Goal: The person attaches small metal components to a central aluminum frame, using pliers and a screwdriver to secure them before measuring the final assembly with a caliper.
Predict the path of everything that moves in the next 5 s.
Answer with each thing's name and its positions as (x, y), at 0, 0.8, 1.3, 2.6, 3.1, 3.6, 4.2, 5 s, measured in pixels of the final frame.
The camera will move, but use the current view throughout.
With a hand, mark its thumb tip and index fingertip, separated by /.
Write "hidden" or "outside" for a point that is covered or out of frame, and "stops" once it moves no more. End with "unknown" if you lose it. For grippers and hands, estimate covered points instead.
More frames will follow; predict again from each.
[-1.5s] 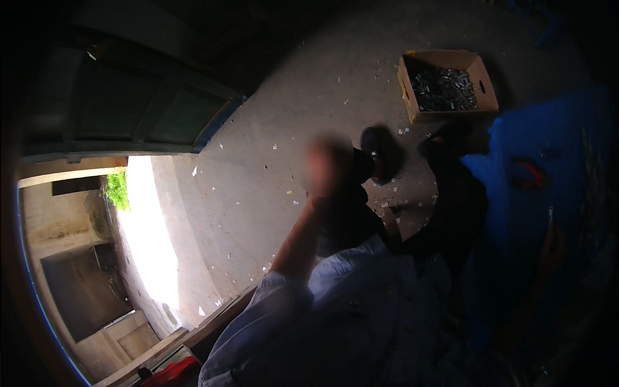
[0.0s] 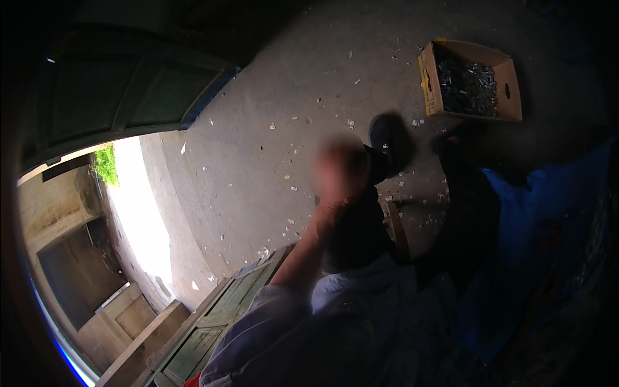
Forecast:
left hand: (365, 160)/(360, 147) (361, 160)/(353, 144) (342, 155)/(335, 145) (376, 204)/(376, 192) (381, 202)/(383, 190) (382, 203)/(383, 189) (383, 203)/(385, 185) (379, 198)/(381, 183)
right hand: (547, 278)/(554, 274) (547, 280)/(556, 275) (545, 279)/(555, 275) (543, 256)/(547, 248) (542, 261)/(545, 254) (541, 259)/(544, 253) (543, 263)/(547, 258) (544, 272)/(549, 265)

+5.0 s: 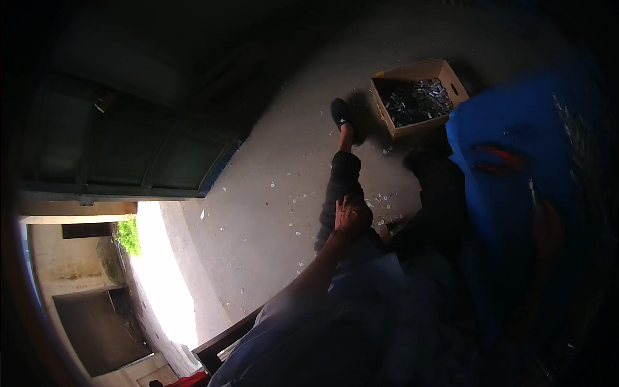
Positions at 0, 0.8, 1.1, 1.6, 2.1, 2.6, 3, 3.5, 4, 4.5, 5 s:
left hand: (363, 216)/(361, 203) (355, 210)/(355, 205) (356, 210)/(355, 205) (352, 210)/(352, 205) (347, 211)/(348, 206) (346, 210)/(346, 207) (345, 210)/(345, 207) (345, 210)/(346, 206) (359, 186)/(354, 181) (433, 148)/(428, 136) (479, 162)/(480, 135)
right hand: (540, 209)/(546, 204) (532, 207)/(536, 202) (534, 208)/(535, 203) (534, 209)/(535, 205) (533, 206)/(534, 203) (530, 205)/(530, 206) (528, 205)/(530, 205) stops

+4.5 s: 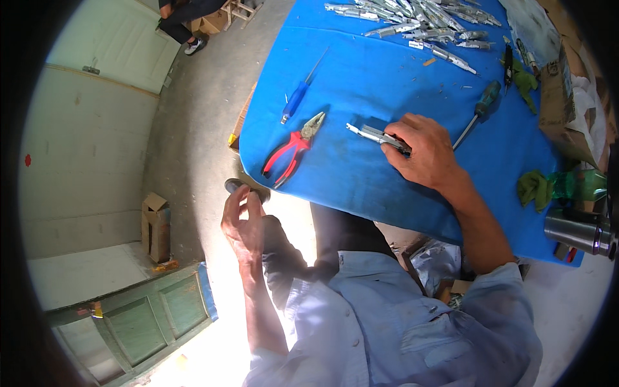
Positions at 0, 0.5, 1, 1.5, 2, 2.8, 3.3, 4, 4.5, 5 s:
red-handled pliers: (296, 144) (296, 144) (272, 154) (261, 130) (254, 135) stops
teal-handled screwdriver: (477, 115) (477, 115) (477, 115) (477, 115) (477, 115) (477, 115) (474, 121) (385, 259) (333, 256) (324, 253)
thin blue-handled screwdriver: (300, 91) (300, 91) (300, 91) (300, 91) (299, 93) (302, 105) stops
left hand: (252, 196)/(246, 188) (292, 167)/(271, 148) (277, 171)/(254, 157) (265, 143)/(246, 136) (296, 108)/(285, 98) (298, 178)/(294, 165) (297, 231)/(293, 222) (359, 287)/(339, 256) (336, 277)/(329, 258) (328, 273)/(321, 254)
right hand: (388, 145)/(392, 137) (389, 146)/(392, 137) (388, 146)/(392, 138) (387, 147)/(391, 139) (385, 148)/(390, 139) (424, 103)/(418, 100) (473, 129)/(465, 128) (402, 231)/(405, 216) (412, 175)/(415, 168) (402, 147)/(403, 133)

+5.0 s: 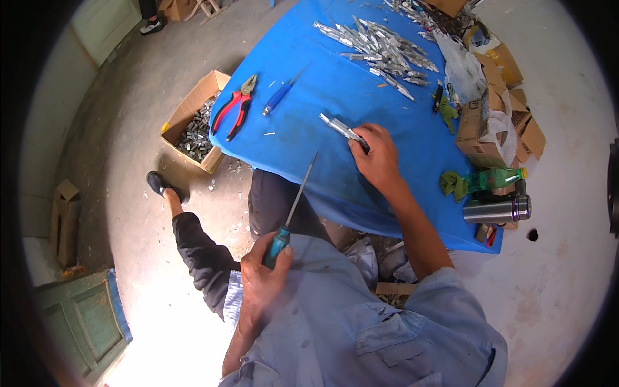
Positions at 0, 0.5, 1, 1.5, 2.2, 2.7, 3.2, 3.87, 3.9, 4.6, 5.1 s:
silver aluminum frame assembly: (344, 130) (347, 165) (341, 186) stops
teal-handled screwdriver: (286, 227) (288, 231) (290, 238) (291, 245) (285, 251) (276, 248) (274, 243) (269, 234) (270, 234) (268, 232) (267, 249)
left hand: (288, 251)/(276, 235) (285, 255)/(274, 238) (285, 262)/(274, 245) (282, 267)/(276, 250) (279, 274)/(270, 258) (267, 271)/(260, 255) (264, 266)/(259, 248) (258, 259)/(259, 236) (258, 259)/(258, 235) (255, 256)/(257, 233) (260, 271)/(253, 251)
right hand: (354, 142)/(356, 131) (348, 178)/(352, 161) (336, 203)/(343, 189) (339, 198)/(336, 207) (335, 201)/(332, 204) (338, 206)/(340, 199) (336, 203)/(341, 199) (342, 199)/(345, 193) stops

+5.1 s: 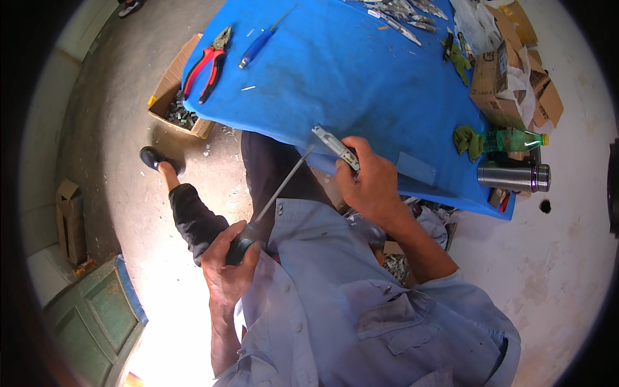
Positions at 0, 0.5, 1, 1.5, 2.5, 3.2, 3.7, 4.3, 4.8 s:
silver aluminum frame assembly: (338, 147) (334, 141) (332, 142) (332, 142) (330, 141) (329, 139) (330, 139) (326, 141) (325, 144)
teal-handled screwdriver: (256, 222) (260, 208) (255, 202) (256, 203) (265, 208) (259, 208) (261, 204) (258, 199) (259, 206)
left hand: (253, 245)/(243, 224) (256, 233)/(245, 210) (250, 229)/(241, 206) (248, 228)/(242, 208) (262, 224)/(256, 204) (259, 226)/(248, 207) (259, 224)/(252, 203) (256, 218)/(250, 206) (258, 226)/(248, 207)
right hand: (339, 161)/(345, 148) (339, 151)/(339, 136) (337, 152)/(337, 135) (336, 151)/(336, 135) (336, 156)/(335, 135) (336, 150)/(335, 132) (336, 150)/(335, 132) (331, 155)/(333, 137) (330, 156)/(331, 139)

